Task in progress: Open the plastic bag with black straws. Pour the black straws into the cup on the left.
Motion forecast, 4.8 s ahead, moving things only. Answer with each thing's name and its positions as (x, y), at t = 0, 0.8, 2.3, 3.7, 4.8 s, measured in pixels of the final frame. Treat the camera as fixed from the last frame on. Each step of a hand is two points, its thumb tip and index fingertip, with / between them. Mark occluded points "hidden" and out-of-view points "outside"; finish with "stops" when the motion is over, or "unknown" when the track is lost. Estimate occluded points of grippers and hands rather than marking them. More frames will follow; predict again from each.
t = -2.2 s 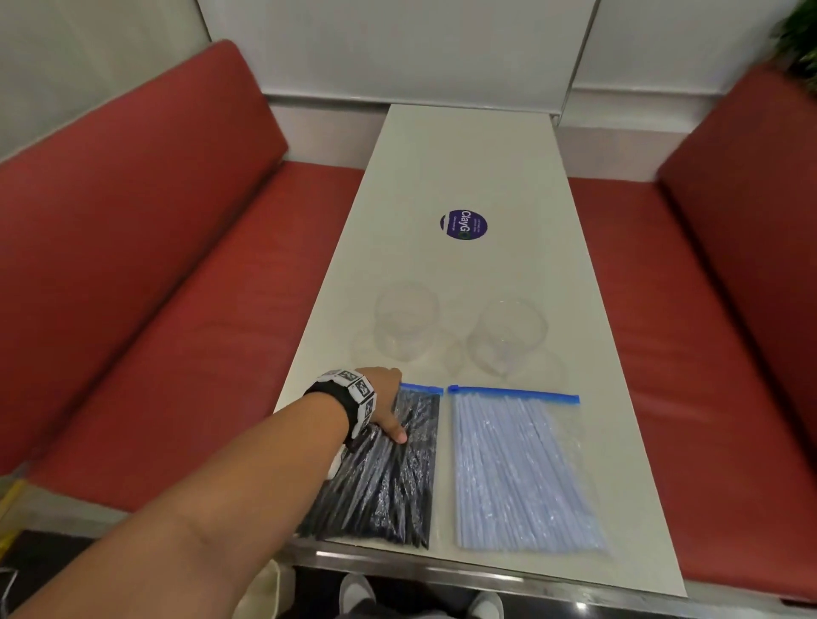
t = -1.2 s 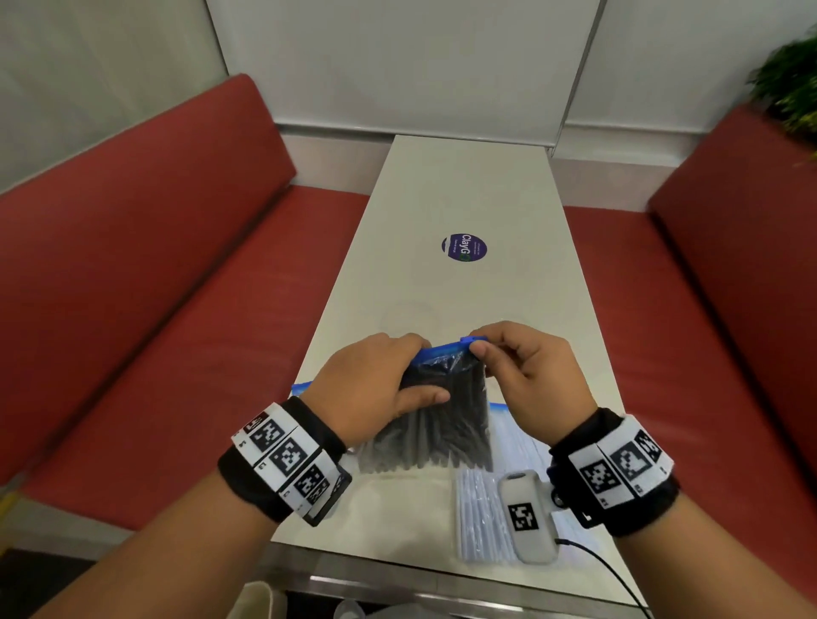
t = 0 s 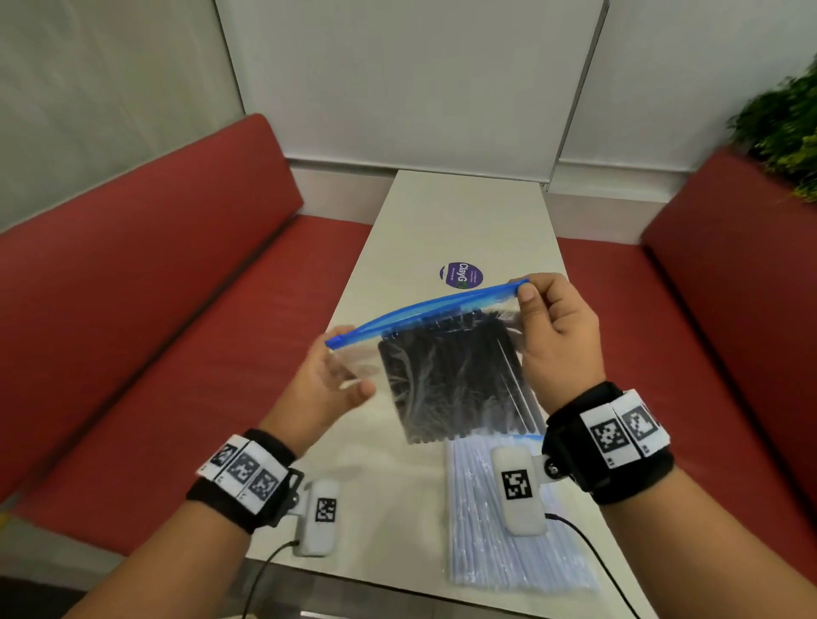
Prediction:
clear zip bag with blue seal: (444, 366) (443, 329) (452, 340) (403, 382) (393, 302)
bunch of black straws: (454, 376) (444, 342) (440, 329) (403, 381) (401, 326)
left hand: (383, 382)/(372, 336) (420, 309)/(444, 294) (429, 311)/(427, 339) (408, 340)/(411, 364) (397, 337)/(381, 306)
right hand: (523, 286)/(509, 293) (433, 389)/(441, 352) (475, 315)/(457, 291) (419, 343)/(430, 380) (404, 327)/(420, 305)

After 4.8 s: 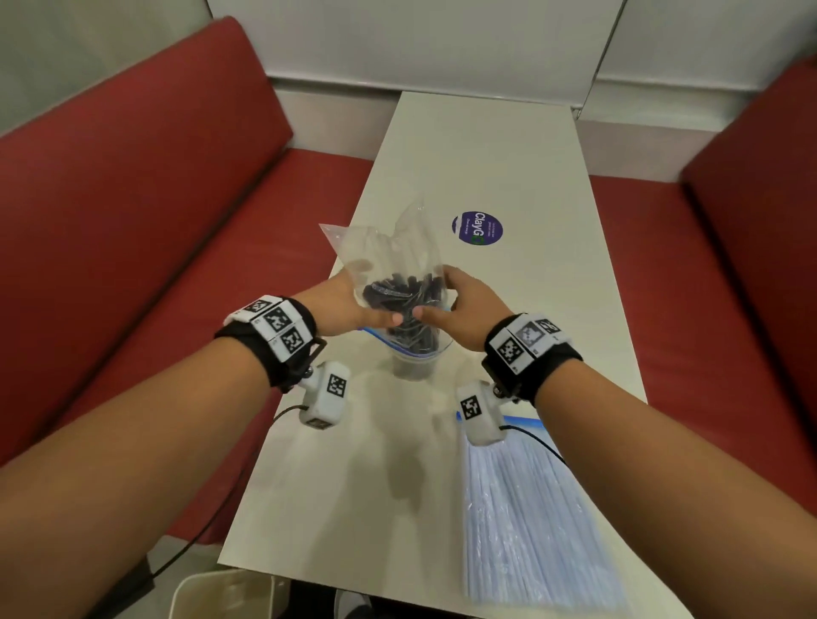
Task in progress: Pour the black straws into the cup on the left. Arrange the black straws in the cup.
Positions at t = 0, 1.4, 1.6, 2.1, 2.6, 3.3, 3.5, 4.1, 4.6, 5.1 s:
clear zip bag with blue seal: (398, 281) (365, 473) (369, 489) (377, 460) stops
bunch of black straws: (408, 306) (418, 311) (418, 311) (418, 311) (422, 297) (418, 310) (414, 309) (415, 307) (413, 309) (422, 313)
left hand: (405, 326)/(384, 280) (323, 412)/(328, 420) (326, 438)/(329, 445) (393, 348)/(352, 296) (433, 290)/(424, 267) (407, 311)/(413, 271) (369, 314)/(385, 267) (424, 320)/(416, 284) (432, 304)/(399, 259) (509, 416)/(505, 395)
right hand: (413, 312)/(432, 281) (410, 413)/(409, 430) (417, 445)/(418, 432) (431, 326)/(469, 293) (439, 277)/(440, 259) (444, 309)/(455, 264) (440, 334)/(460, 277) (412, 294)/(432, 260) (413, 269)/(444, 243) (549, 410)/(546, 402)

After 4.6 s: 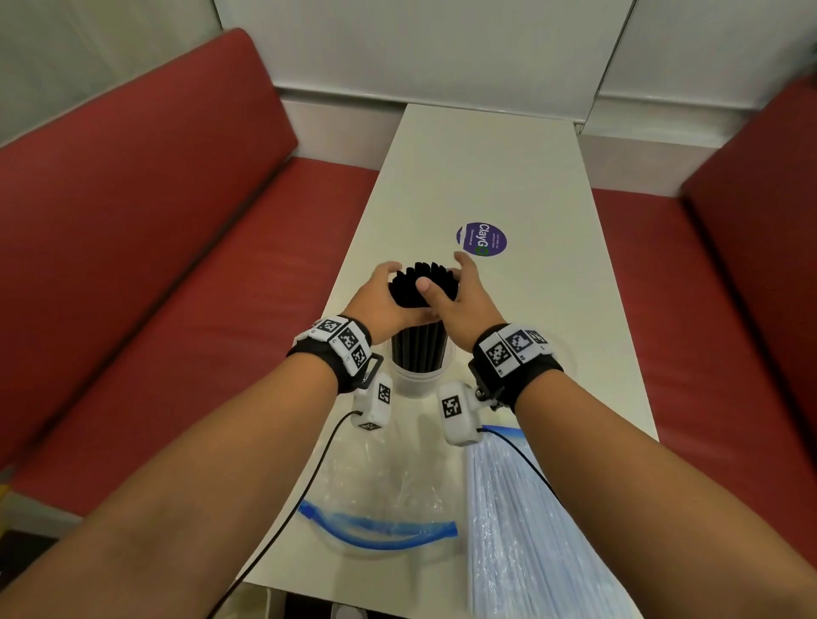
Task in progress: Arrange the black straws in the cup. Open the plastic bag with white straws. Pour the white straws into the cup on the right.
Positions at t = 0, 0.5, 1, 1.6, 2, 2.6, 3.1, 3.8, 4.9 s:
clear zip bag with blue seal: (530, 530) (530, 530) (541, 536) (679, 498) (643, 527) (643, 513) (667, 437) (601, 412) (642, 390)
bunch of white straws: (527, 536) (527, 536) (531, 542) (671, 498) (632, 535) (636, 520) (659, 448) (601, 422) (629, 383)
left hand: (440, 314)/(407, 269) (517, 428)/(513, 407) (541, 475)/(503, 449) (768, 521)/(773, 458) (777, 454)/(694, 445) (744, 443)/(718, 440) (576, 437)/(565, 442) (707, 471)/(673, 407) (676, 398)/(671, 391)
right hand: (422, 280)/(451, 254) (556, 422)/(553, 414) (568, 541)/(579, 482) (731, 542)/(692, 456) (754, 451)/(716, 431) (746, 441)/(710, 459) outside/(802, 386) (713, 380)/(687, 360) (632, 470)/(619, 406)

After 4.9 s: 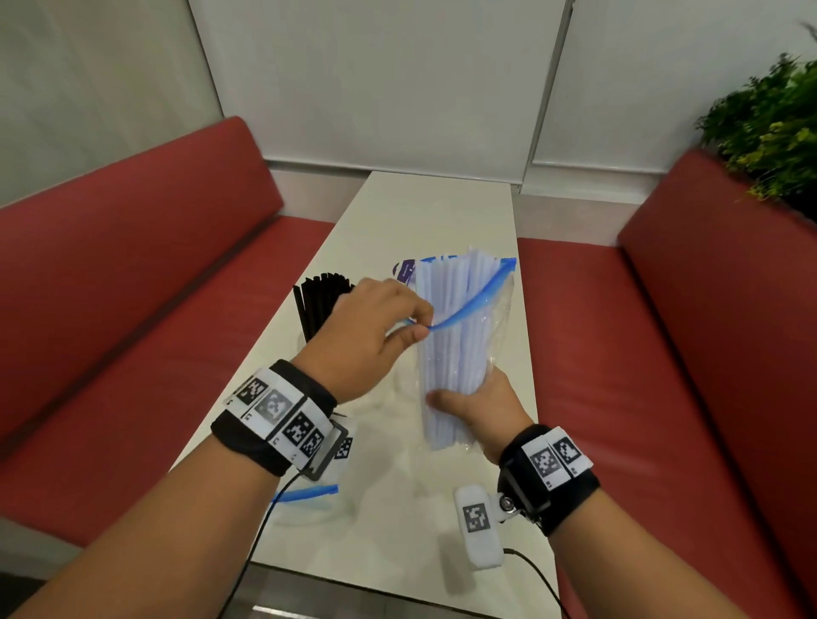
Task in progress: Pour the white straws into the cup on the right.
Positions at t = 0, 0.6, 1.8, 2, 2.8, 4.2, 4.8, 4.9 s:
clear zip bag with blue seal: (462, 351) (417, 371) (429, 383) (432, 377) (429, 316) (421, 202) (345, 242) (339, 259)
bunch of white straws: (454, 347) (408, 360) (422, 383) (427, 380) (425, 330) (401, 337) stops
left hand: (425, 324)/(428, 323) (399, 323)/(407, 312) (433, 354)/(434, 384) (432, 348)/(439, 378) (419, 299)/(411, 337) (398, 178)/(391, 188) (313, 223)/(313, 239) (306, 229)/(301, 249)
right hand: (429, 397)/(438, 360) (397, 424)/(396, 380) (437, 354)/(442, 392) (440, 360)/(438, 377) (460, 317)/(451, 327) (473, 189)/(462, 198) (405, 220)/(419, 239) (404, 230)/(422, 249)

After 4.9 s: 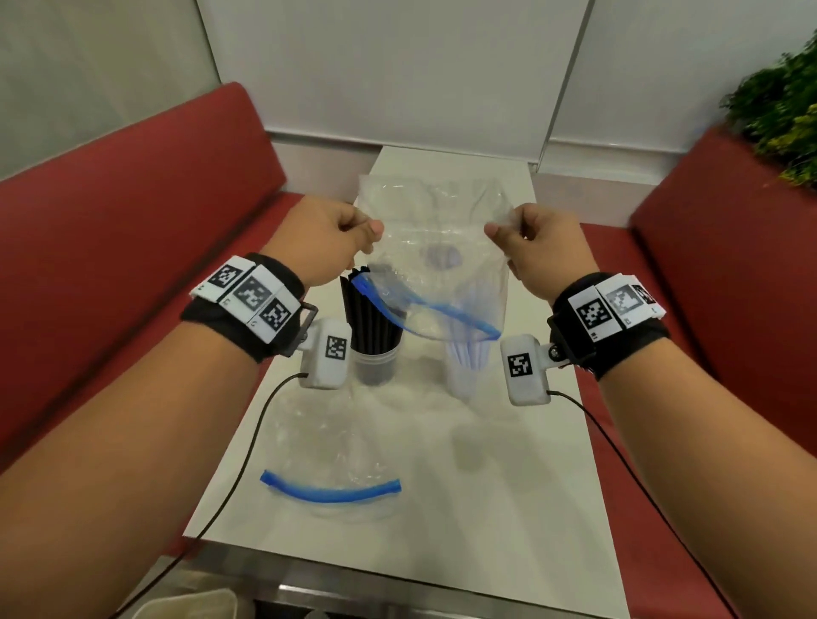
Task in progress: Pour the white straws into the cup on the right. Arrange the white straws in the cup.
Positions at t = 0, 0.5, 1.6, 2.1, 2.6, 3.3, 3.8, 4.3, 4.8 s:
clear zip bag with blue seal: (431, 258) (372, 431) (426, 432) stops
bunch of white straws: (467, 342) (467, 342) (479, 321) stops
left hand: (381, 221)/(376, 243) (317, 397)/(299, 419) (488, 318)/(472, 301) (495, 316)/(480, 301) (475, 272)/(476, 274) (476, 274)/(478, 278) (469, 277)/(468, 278) (421, 307)/(425, 281) (476, 320)/(477, 287)
right hand: (488, 223)/(505, 244) (430, 386)/(428, 382) (492, 303)/(490, 294) (494, 301)/(490, 292) (489, 312)/(491, 298) (477, 320)/(491, 298) (475, 316)/(489, 296) (475, 373)/(491, 306) (471, 298)/(479, 300)

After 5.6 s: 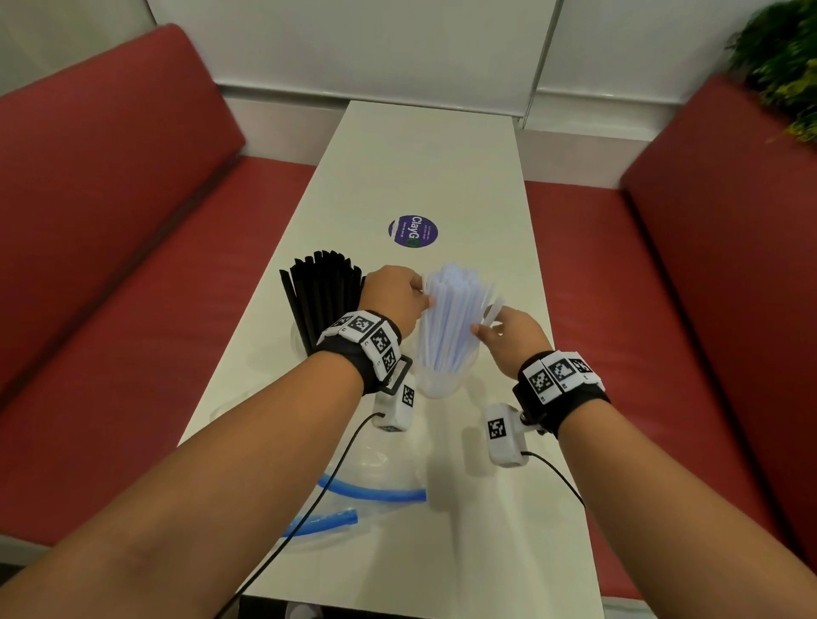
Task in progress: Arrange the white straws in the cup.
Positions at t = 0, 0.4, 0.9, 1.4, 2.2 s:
left hand: (428, 299)/(420, 302) (435, 300)/(436, 305) (409, 320)/(404, 296) (440, 320)/(429, 300) (435, 327)/(402, 293)
right hand: (471, 327)/(479, 317) (477, 304)/(465, 310) (513, 348)/(499, 327) (461, 308)/(476, 292) (458, 332)/(494, 305)

